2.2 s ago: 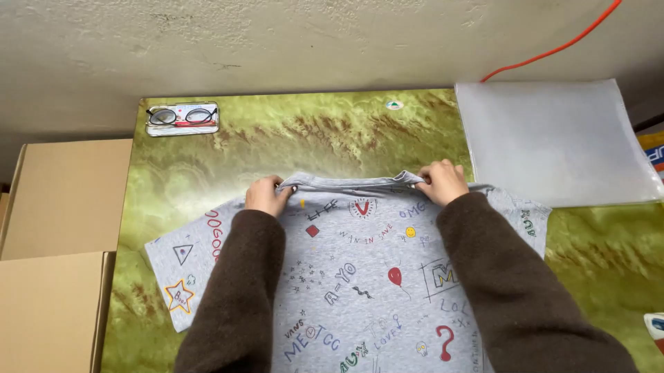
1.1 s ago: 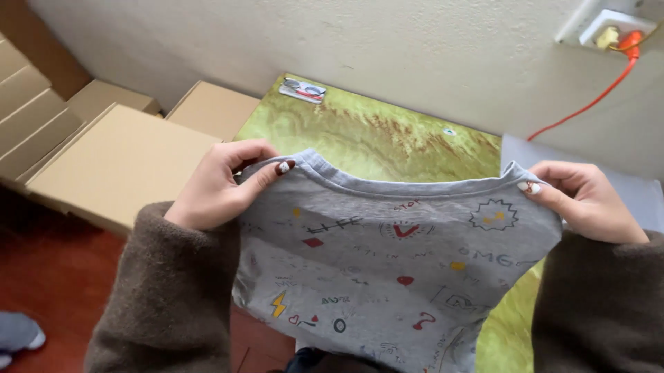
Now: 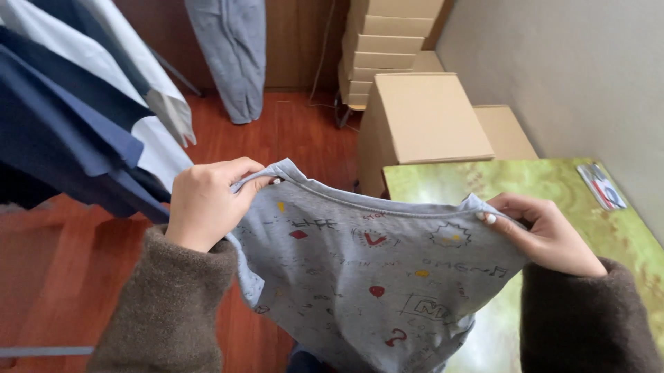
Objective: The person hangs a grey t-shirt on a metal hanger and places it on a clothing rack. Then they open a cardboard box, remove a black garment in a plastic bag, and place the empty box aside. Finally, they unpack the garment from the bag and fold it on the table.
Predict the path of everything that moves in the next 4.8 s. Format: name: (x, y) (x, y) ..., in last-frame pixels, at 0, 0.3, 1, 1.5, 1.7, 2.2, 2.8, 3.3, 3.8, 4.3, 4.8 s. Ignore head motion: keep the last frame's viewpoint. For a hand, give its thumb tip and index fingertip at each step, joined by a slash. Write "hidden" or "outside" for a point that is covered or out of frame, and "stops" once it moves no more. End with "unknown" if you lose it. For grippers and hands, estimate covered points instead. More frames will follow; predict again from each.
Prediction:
grey printed t-shirt: (368, 280) (285, 232) (152, 157) (174, 92) (190, 81) (174, 62) (131, 16) outside outside outside outside
left hand: (270, 178)/(260, 180) (171, 161)/(174, 158) (37, 163)/(16, 190) (44, 99)/(44, 127) (73, 95)/(76, 112) (86, 94)/(86, 97) outside outside outside outside outside
right hand: (486, 217)/(478, 222) (372, 174)/(380, 187) (241, 78)/(244, 90) (197, 17)/(199, 32) (192, 7)/(195, 18) outside outside outside outside outside outside

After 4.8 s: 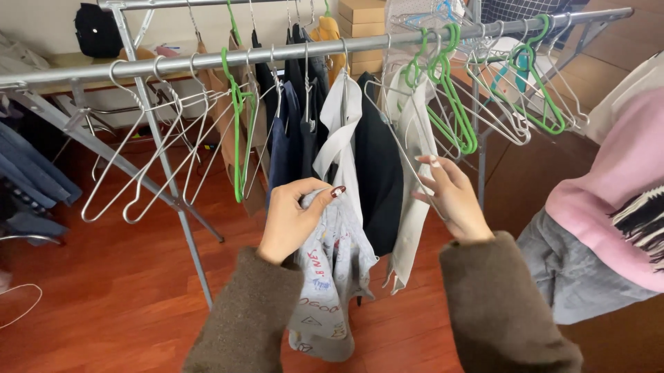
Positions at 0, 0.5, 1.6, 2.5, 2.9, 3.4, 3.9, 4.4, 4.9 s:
grey printed t-shirt: (330, 269) (314, 290) (296, 305) (325, 275) (314, 274) (313, 273) (302, 277) (285, 295) (296, 309)
metal wire hanger: (403, 135) (455, 175) (407, 231) (398, 227) (381, 220) (366, 200) (353, 200) (279, 206) (279, 233)
left hand: (334, 189)/(337, 192) (305, 193)/(311, 194) (317, 238)/(319, 240) (302, 205)/(300, 208) (292, 203)/(298, 210) (276, 200)/(285, 201) (275, 205)/(276, 205) (191, 224)/(198, 218) (194, 253)/(203, 249)
right hand: (435, 162)/(419, 161) (532, 247)/(493, 233) (485, 267)/(477, 272) (474, 273)/(473, 278) (466, 256)/(449, 268) (379, 284)/(360, 271) (338, 267)/(333, 268) (397, 272)/(410, 272) (426, 245)/(421, 241)

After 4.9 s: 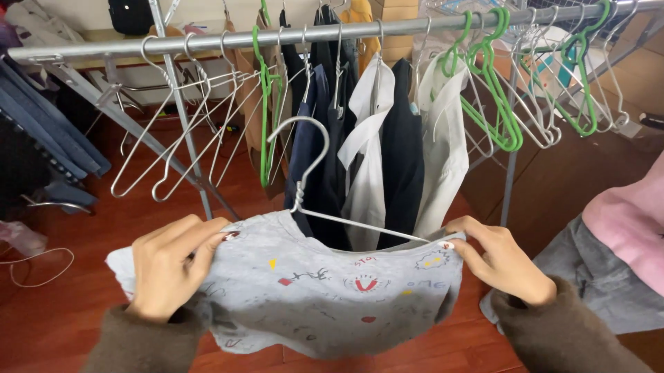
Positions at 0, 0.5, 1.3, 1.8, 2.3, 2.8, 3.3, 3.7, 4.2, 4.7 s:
grey printed t-shirt: (316, 295) (314, 304) (335, 296) (356, 305) (364, 305) (391, 337) (488, 362) outside outside (480, 299)
metal wire hanger: (303, 218) (316, 226) (363, 220) (389, 220) (393, 222) (380, 236) (491, 248) (592, 269) (592, 250) (495, 180)
left hand: (220, 232)/(228, 229) (241, 237)/(246, 236) (239, 248)/(239, 237) (266, 232)/(271, 234) (273, 228)/(277, 230) (283, 225)/(287, 226) (381, 215)/(389, 205) (424, 175)/(414, 157) (458, 160)/(457, 166) (428, 159)/(426, 149)
right hand: (454, 242)/(448, 237) (428, 243)/(431, 244) (447, 233)/(462, 241) (459, 243)/(462, 240) (473, 250)/(478, 255) (476, 308)/(460, 296) (624, 348)/(611, 329) outside outside (520, 276)/(514, 256)

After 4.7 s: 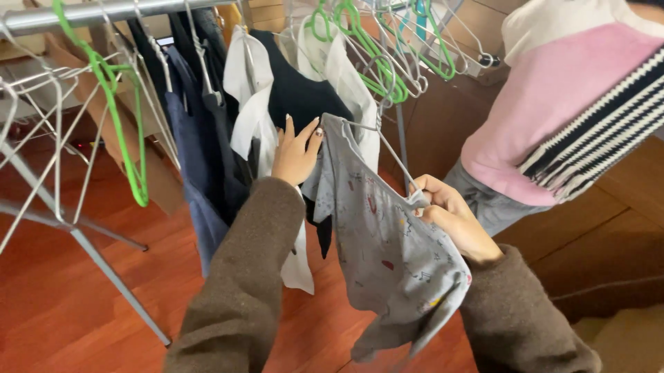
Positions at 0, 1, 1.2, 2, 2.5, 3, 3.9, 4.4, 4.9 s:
grey printed t-shirt: (389, 249) (308, 158) (306, 154) (307, 153) (306, 151) (309, 167) (301, 167) (301, 167) hidden
metal wire hanger: (379, 137) (293, 45) (289, 42) (276, 44) (273, 51) (273, 51) (273, 51) hidden hidden
left hand: (318, 130)/(315, 121) (278, 140)/(275, 148) (280, 137)/(260, 137) (284, 159)/(276, 173) (287, 176)/(279, 181) (284, 213)/(281, 210) (355, 173)/(359, 173) (445, 187)/(449, 190) (479, 197)/(481, 203)
right hand: (417, 216)/(409, 201) (301, 80)/(298, 73) (298, 80)/(295, 74) (297, 123)/(300, 90) (305, 143)/(302, 119) (329, 190)/(327, 168) (476, 180)/(471, 168) (576, 249)/(565, 244) (617, 318)/(605, 313)

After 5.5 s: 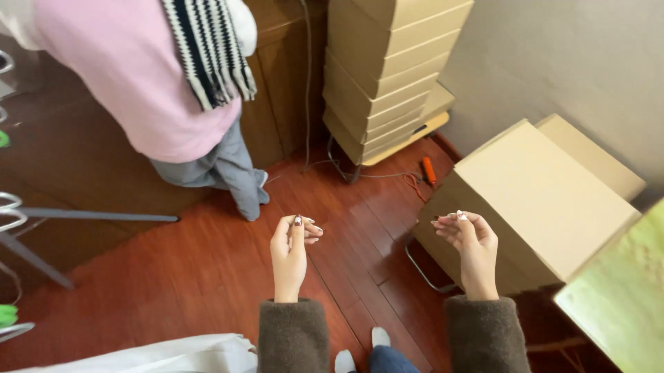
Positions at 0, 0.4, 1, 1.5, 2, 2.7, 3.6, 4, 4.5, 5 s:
flat cardboard box: (545, 199) (545, 199) (545, 199) (545, 199) (545, 199) (545, 199) (530, 195) (533, 195) (554, 182) (575, 159)
left hand: (298, 219)/(310, 222) (407, 229)/(417, 242) (577, 343)/(575, 355) outside (616, 290)/(618, 305) (507, 179)/(513, 182) (454, 186)/(436, 172) (462, 181)/(444, 172) (482, 162)/(462, 156) (485, 142)/(465, 137)
right hand: (460, 216)/(452, 217) (587, 307)/(573, 301) outside outside outside (605, 283)/(598, 270) (560, 275)/(572, 278) (569, 277)/(574, 281) (609, 260)/(620, 261) (638, 248)/(650, 254)

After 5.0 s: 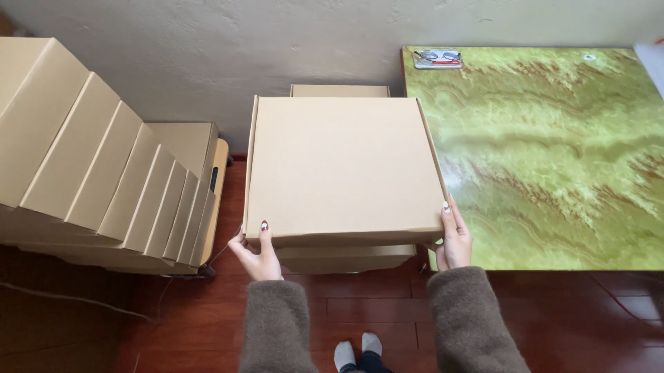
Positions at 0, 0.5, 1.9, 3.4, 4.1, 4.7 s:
flat cardboard box: (342, 168) (419, 180) outside (635, 130) (606, 124) (656, 106)
left hand: (266, 223)/(245, 228) (317, 235)/(291, 234) (564, 224)/(525, 217) (571, 164)/(541, 172) (551, 150)/(521, 159) (607, 120)/(562, 121)
right hand: (443, 207)/(451, 196) (533, 260)/(550, 246) outside outside outside outside

